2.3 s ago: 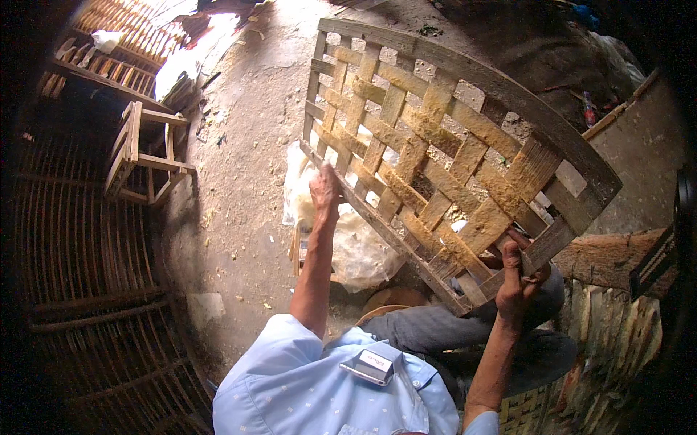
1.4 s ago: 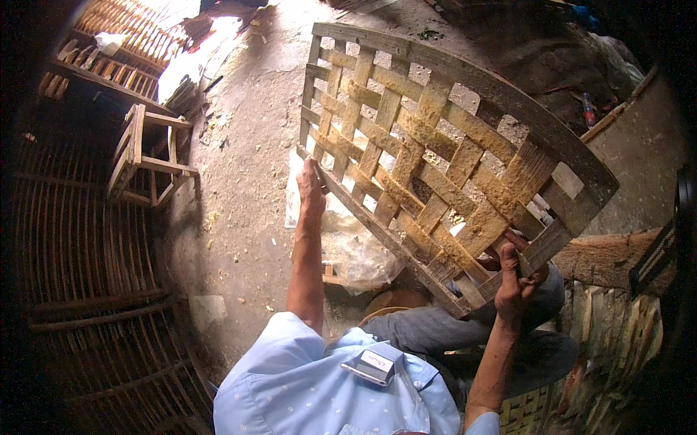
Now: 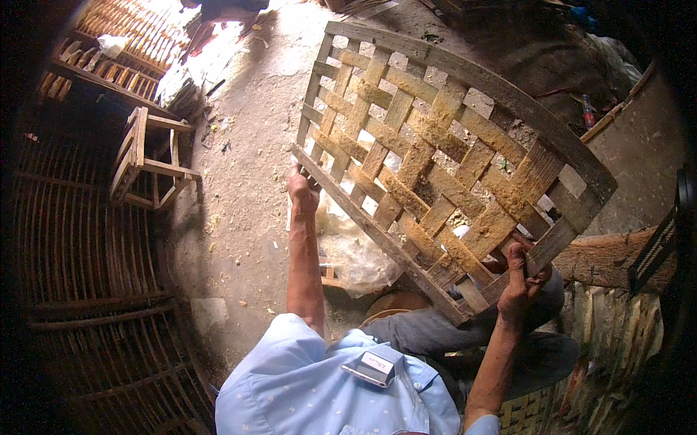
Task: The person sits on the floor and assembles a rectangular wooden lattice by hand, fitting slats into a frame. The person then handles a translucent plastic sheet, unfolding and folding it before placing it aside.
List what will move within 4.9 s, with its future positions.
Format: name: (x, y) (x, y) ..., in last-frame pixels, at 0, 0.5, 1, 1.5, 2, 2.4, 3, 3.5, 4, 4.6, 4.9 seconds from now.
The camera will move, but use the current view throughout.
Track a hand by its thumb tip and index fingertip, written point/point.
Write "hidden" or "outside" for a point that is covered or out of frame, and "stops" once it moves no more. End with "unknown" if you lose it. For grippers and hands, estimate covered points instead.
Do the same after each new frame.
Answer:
woven bamboo lattice tray: (431, 161) (434, 164) (434, 161) (435, 164) (436, 165) (439, 168) (451, 176) (459, 176) (463, 179) (472, 152) (382, 175)
left hand: (294, 158)/(307, 156) (303, 159)/(315, 159) (337, 177)/(330, 163) (331, 169)/(332, 171) (330, 168)/(334, 172) (335, 175)/(341, 172) (390, 218)/(394, 217) (427, 256)/(415, 233) (413, 254)/(424, 247) (378, 203)/(385, 198) (295, 157)/(326, 154)
right hand: (514, 248)/(514, 241) (514, 250)/(514, 242) (511, 253)/(510, 245) (510, 252)/(508, 242) (509, 252)/(506, 243) (511, 249)/(508, 242) (512, 244)/(505, 233) (513, 244)/(504, 232) (529, 239)/(521, 228) (505, 249)/(507, 234) (426, 264)/(418, 237)

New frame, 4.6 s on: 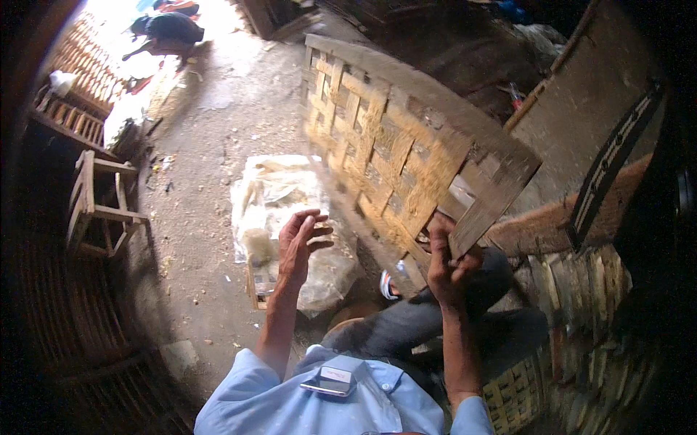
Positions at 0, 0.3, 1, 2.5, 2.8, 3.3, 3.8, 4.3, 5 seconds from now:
woven bamboo lattice tray: (390, 154) (301, 193) (308, 169) (368, 211) (327, 254) (557, 403) (520, 300) (506, 222) (525, 260)
left hand: (312, 217)/(319, 212) (230, 184)/(259, 179) (285, 228)/(286, 238) (234, 172)/(243, 175) (253, 172)/(264, 170) (381, 177)/(387, 165) (325, 148)/(331, 120) (280, 244)/(284, 237) (294, 233)/(298, 224)
right hand: (438, 234)/(437, 221) (365, 263)/(353, 239) (413, 209)/(416, 200) (454, 256)/(457, 239) (418, 324)/(421, 297) outside/(580, 426) (575, 418)/(575, 405) (553, 250)/(571, 229) (495, 244)/(500, 244)

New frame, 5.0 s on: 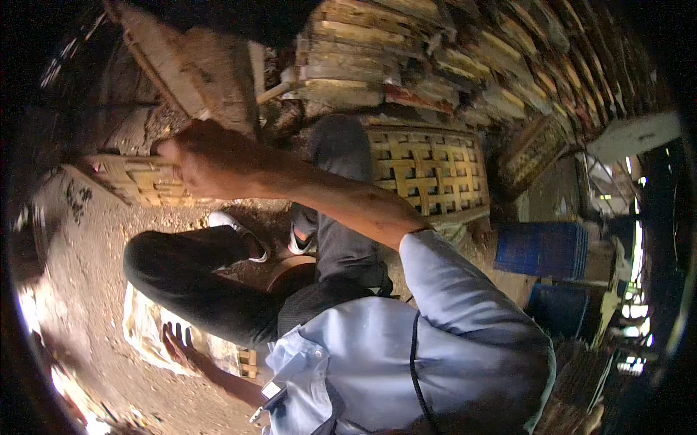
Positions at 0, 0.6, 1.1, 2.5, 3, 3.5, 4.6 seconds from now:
woven bamboo lattice tray: (147, 179) (186, 189) (182, 186) (111, 243) stops
translucent plastic sheet: hidden hidden (214, 319) (113, 331) (103, 313) (108, 327) (105, 287)
left hand: (166, 334)/(165, 323) (198, 332)/(198, 327) (237, 318)/(236, 323) (98, 329)/(78, 324) (92, 321)/(89, 320) (84, 322)/(86, 322) (110, 300)/(110, 291)
right hand: (175, 174)/(180, 166) (211, 133)/(216, 126) (208, 111)/(198, 96) (98, 309)/(92, 305) (89, 323)/(59, 295) (64, 311)/(69, 304) (41, 277)/(51, 269)

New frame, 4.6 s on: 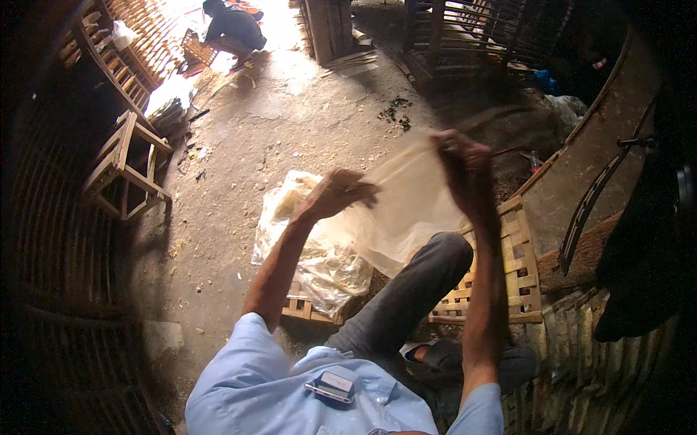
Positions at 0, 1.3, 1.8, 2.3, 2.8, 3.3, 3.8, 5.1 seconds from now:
translucent plastic sheet: (403, 204) (415, 207) (419, 196) (418, 196) (426, 192) (363, 188) (377, 186) (409, 199)
left hand: (371, 194)/(375, 192) (406, 168)/(403, 177) (395, 154)/(400, 170) (352, 191)/(350, 184) (322, 179)/(320, 174) (371, 155)/(374, 142) (370, 173)/(366, 158) (399, 142)/(400, 136)
right hand: (438, 143)/(434, 151) (424, 151)/(425, 163) (451, 137)/(448, 155) (496, 139)/(486, 149) (550, 147)/(537, 153) (381, 167)/(392, 177) (420, 158)/(418, 165) (405, 144)/(423, 127)

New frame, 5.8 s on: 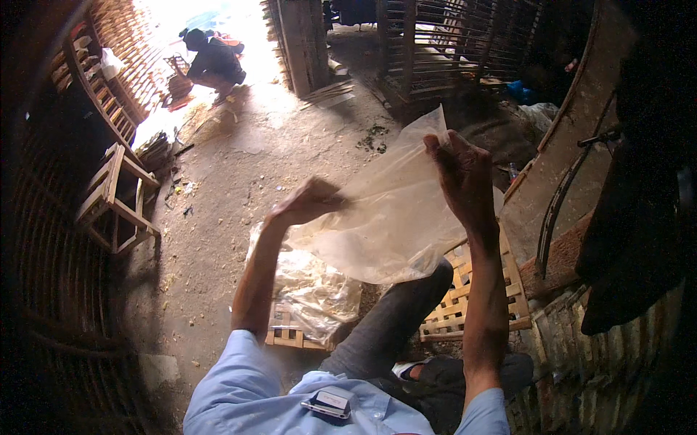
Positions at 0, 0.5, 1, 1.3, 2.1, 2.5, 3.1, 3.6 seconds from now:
translucent plastic sheet: (392, 215) (389, 209) (391, 209) (385, 220) (329, 221) (344, 216) (371, 206) (382, 196)
left hand: (346, 212)/(342, 205) (326, 213)/(325, 214) (313, 218)/(311, 216) (304, 209)/(304, 201) (346, 178)/(340, 170) (314, 183)/(327, 166) (310, 188)/(315, 190) (280, 153)/(294, 144)
right hand: (427, 149)/(433, 150) (461, 149)/(458, 130) (487, 137)/(480, 160) (461, 148)/(460, 153) (346, 192)/(350, 186) (375, 185)/(380, 183) (441, 157)/(431, 161) (455, 159)/(441, 162)

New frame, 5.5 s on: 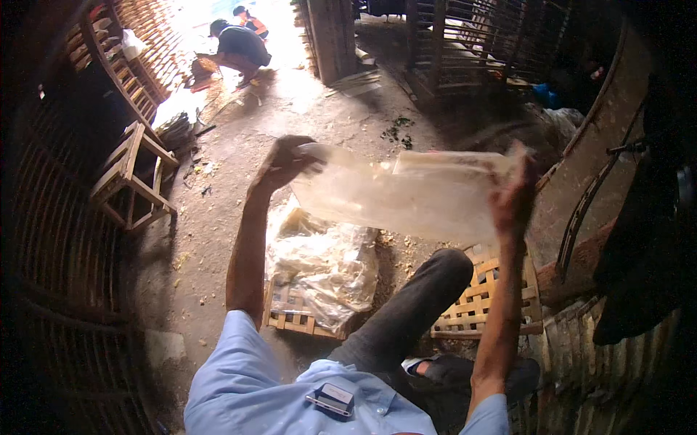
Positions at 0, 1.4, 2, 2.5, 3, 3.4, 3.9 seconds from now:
translucent plastic sheet: (403, 196) (406, 198) (416, 206) (397, 115) (318, 159) (324, 254) (304, 269)
left hand: (323, 161)/(328, 151) (391, 141)/(395, 135) (319, 181)/(324, 180) (251, 133)/(251, 122) (298, 189)/(301, 182) (354, 193)/(357, 187) (330, 200)/(331, 194)
right hand: (479, 167)/(506, 143) (417, 160)/(446, 118) (521, 154)/(513, 160) (468, 162)/(466, 139) (382, 173)/(381, 167) (343, 230)/(336, 229) (349, 234)/(344, 230)

